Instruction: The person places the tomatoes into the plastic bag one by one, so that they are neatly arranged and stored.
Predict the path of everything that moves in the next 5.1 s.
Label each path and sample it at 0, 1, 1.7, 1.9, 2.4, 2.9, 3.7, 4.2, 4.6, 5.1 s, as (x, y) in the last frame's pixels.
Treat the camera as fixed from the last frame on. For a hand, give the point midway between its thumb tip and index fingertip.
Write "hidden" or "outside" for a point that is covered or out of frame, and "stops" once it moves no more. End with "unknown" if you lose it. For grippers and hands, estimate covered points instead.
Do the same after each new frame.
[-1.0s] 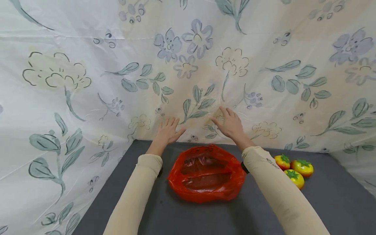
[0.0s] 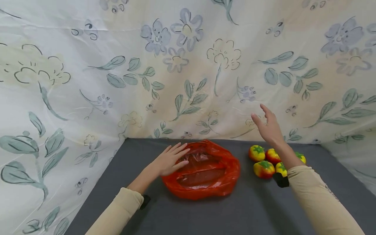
yellow-red tomato: (299, 159) (299, 159) (299, 159) (299, 159) (299, 159) (295, 159) (294, 158) (295, 158) (300, 157) (304, 152)
left hand: (190, 156) (185, 159) (185, 161) stops
right hand: (259, 109) (294, 125) (307, 142) (309, 146) (307, 151) (301, 153) (296, 154) (297, 155) (305, 152) (309, 147)

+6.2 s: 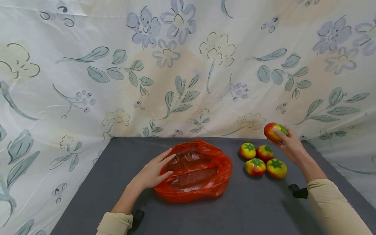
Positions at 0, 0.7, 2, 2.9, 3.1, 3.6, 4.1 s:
yellow-red tomato: (275, 133) (259, 127) (234, 132) (221, 140) (219, 141) (213, 143) (202, 148)
right hand: (278, 126) (263, 121) (235, 125) (221, 134) (219, 135) (212, 137) (201, 143)

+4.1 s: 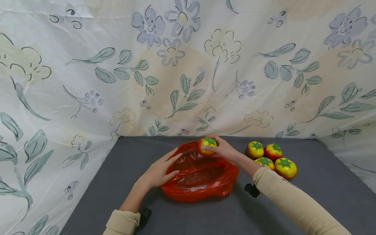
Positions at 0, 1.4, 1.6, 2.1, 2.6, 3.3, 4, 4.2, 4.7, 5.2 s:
yellow-red tomato: (207, 146) (186, 161) (184, 161) (182, 161) (181, 162) stops
right hand: (206, 142) (184, 159) (182, 159) (181, 159) (181, 158) (198, 142) (228, 134) (233, 134) (244, 133) (254, 133)

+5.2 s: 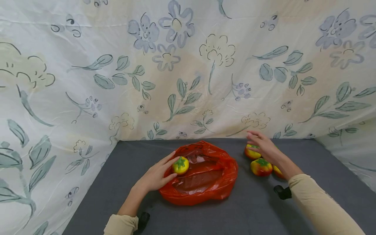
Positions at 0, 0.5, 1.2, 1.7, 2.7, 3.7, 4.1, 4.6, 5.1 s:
yellow-red tomato: (281, 171) (281, 171) (281, 171) (281, 171) (286, 171) (289, 172) (293, 164) (289, 156) (275, 152)
right hand: (251, 132) (264, 132) (285, 138) (294, 144) (285, 163) (287, 165) (294, 158) (290, 149) (277, 143)

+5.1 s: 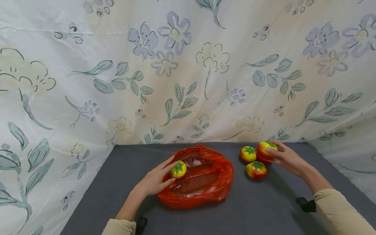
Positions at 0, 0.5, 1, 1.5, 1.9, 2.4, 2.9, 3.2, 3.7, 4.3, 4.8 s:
yellow-red tomato: (267, 151) (250, 147) (236, 147) (227, 151) (217, 154) (207, 158) (198, 163) (196, 165) (192, 169) (191, 172) (187, 176)
right hand: (269, 144) (252, 141) (238, 142) (227, 146) (217, 149) (206, 154) (197, 158) (194, 160) (191, 164) (189, 168) (186, 173)

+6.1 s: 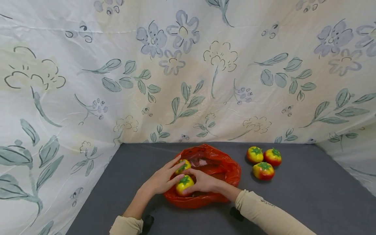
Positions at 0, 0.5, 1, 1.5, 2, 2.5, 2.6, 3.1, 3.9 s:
right hand: (183, 183) (182, 182) (184, 181) (190, 173) (201, 160) (220, 146) (224, 144) (241, 140) (268, 142)

